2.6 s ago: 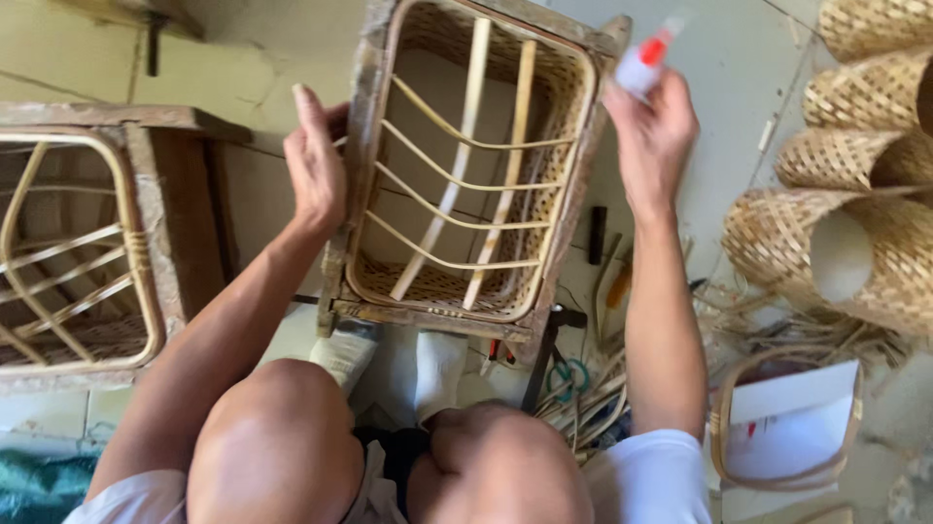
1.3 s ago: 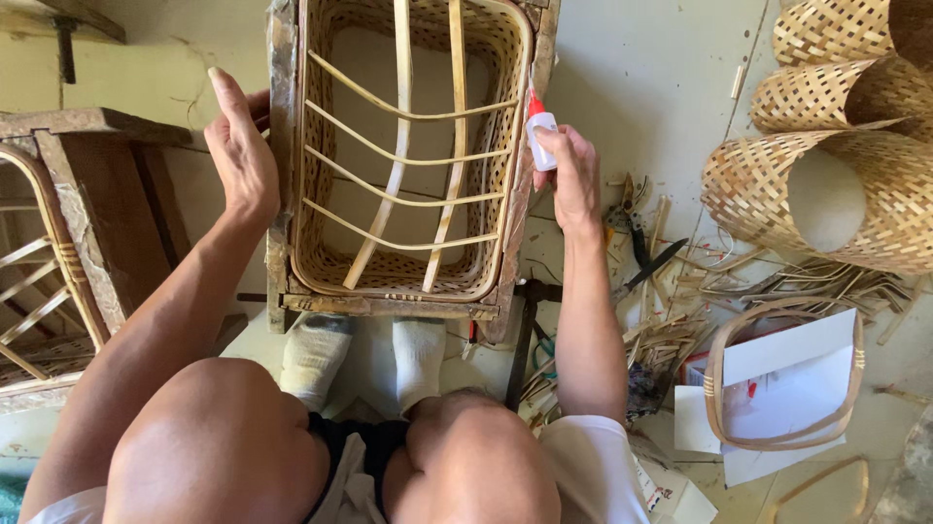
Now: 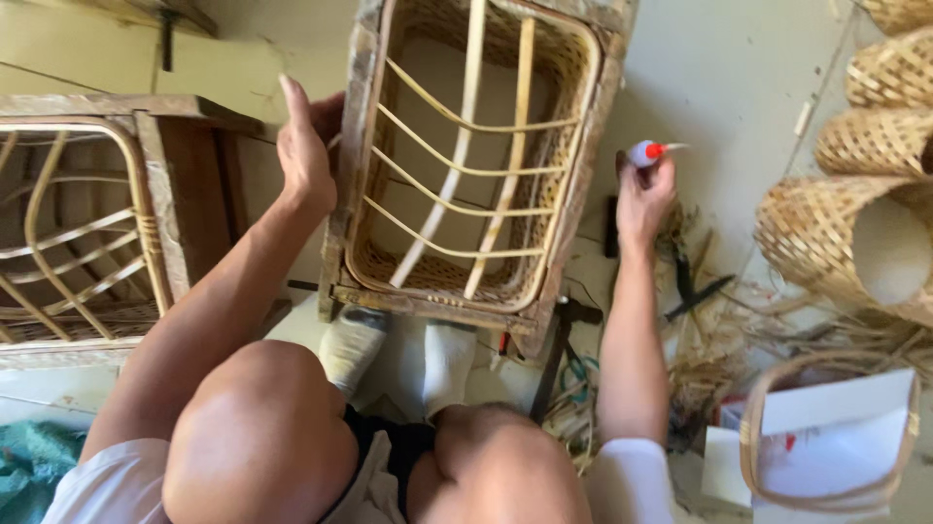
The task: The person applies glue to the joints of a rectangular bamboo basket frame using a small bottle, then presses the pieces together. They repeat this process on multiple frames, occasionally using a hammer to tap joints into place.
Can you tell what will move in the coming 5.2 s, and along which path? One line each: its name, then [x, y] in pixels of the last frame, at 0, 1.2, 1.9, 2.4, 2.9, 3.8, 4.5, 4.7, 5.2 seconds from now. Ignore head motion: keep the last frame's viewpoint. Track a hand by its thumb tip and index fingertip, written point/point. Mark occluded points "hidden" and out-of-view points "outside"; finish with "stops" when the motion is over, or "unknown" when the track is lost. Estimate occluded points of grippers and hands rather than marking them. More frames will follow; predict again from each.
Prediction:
wooden mold holding a woven bamboo basket: [474, 153] [462, 165] [477, 98] [466, 132] [466, 132] [533, 120] [548, 120] stops
small white glue bottle with red cap: [646, 153] hidden hidden [634, 130] [644, 135] [553, 194] [472, 160] [464, 160] [504, 161]
left hand: [280, 82]/[343, 93] outside [345, 243]/[332, 183] [364, 305]/[363, 288] [386, 188]/[312, 109] [455, 82]/[539, 1] [491, 94]/[545, 17] [500, 84]/[544, 10] [492, 89]/[549, 22]
right hand: [626, 157]/[643, 151] [673, 45]/[649, 45] [556, 278]/[571, 303] [548, 311]/[550, 310] [624, 119]/[643, 125] [549, 208]/[554, 174] [482, 173]/[478, 142] [480, 161]/[468, 137] [516, 173]/[513, 147]

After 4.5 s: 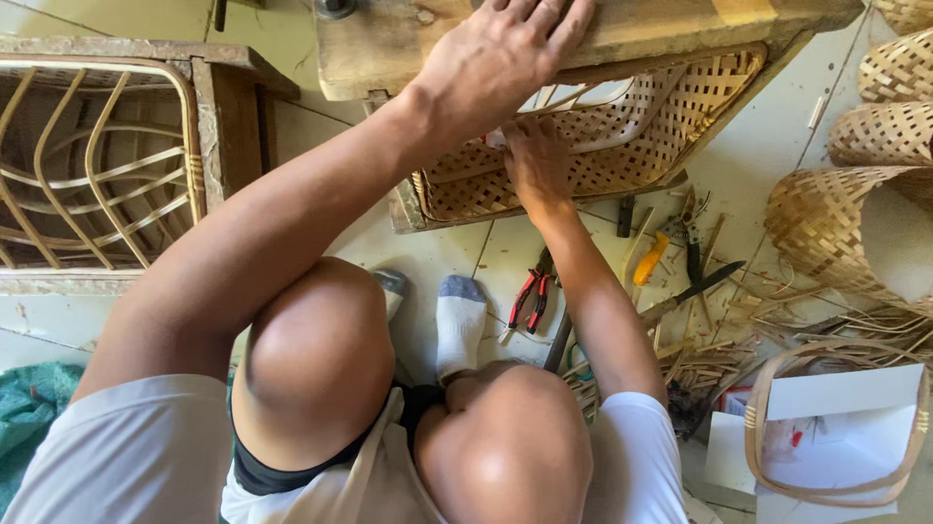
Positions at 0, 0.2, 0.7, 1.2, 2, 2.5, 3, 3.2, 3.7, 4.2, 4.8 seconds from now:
wooden mold holding a woven bamboo basket: [576, 95] [573, 95] [571, 96] [563, 108] [553, 108] [556, 108] [503, 86] [488, 92] [515, 102] [504, 142] [504, 142]
small white glue bottle with red cap: [499, 138] [491, 138] [530, 140] [527, 141] [570, 133] [597, 133] [710, 208] [685, 195] [676, 175] [677, 157] [677, 157]
left hand: [527, 61]/outside [536, 53]/outside [528, 57]/outside [532, 68]/[581, 16] [506, 39]/[555, 6] [512, 39]/[551, 12] outside [428, 12]/[428, 2] [417, 89]/[410, 63] [455, 240]/[460, 185] [451, 265]/[449, 226]
right hand: [505, 155]/[504, 124] [505, 144]/[496, 119] [539, 157]/[538, 131] [547, 143]/[538, 130] [584, 142]/[584, 125] [613, 142]/[609, 126] [694, 209]/[705, 204] [666, 198]/[676, 200] [668, 162]/[681, 165] [555, 293]/[574, 273] [575, 335]/[595, 326]

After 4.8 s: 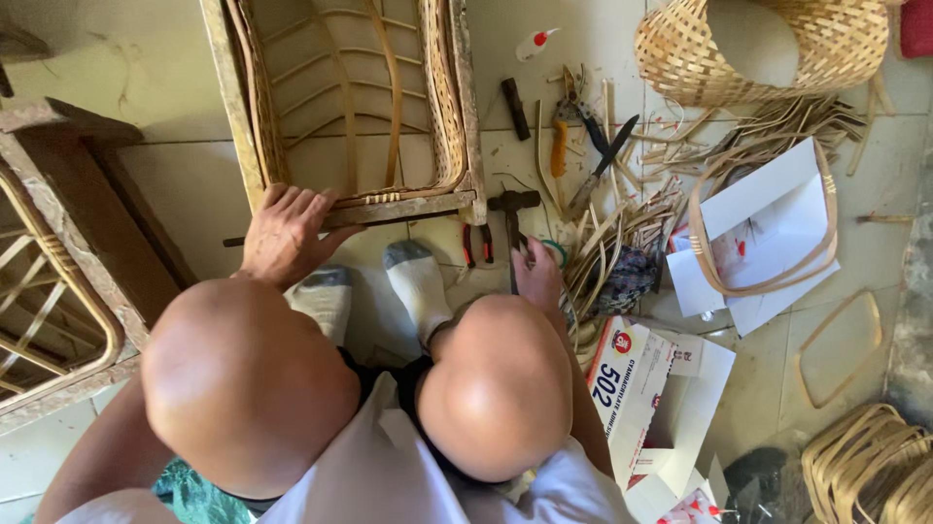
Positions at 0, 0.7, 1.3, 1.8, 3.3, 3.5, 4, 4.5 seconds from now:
long dark-bladed knife: [602, 166] [593, 151] [479, 208] [474, 178] [383, 199] [339, 240] [310, 239] [298, 255]
left hand: [355, 229]/[333, 192] [353, 226]/[333, 175] [416, 220]/[415, 181] [414, 221]/[421, 174] [256, 164]/[232, 124] [231, 193]/[235, 171] [249, 207]/[252, 187] [284, 201]/[243, 171]
right hand: [514, 249]/[528, 234] [603, 171]/[608, 172] [504, 239]/[498, 208] [475, 200]/[487, 195] [431, 238]/[408, 189] [364, 257]/[344, 219] [333, 256]/[326, 227] [327, 266]/[319, 229]

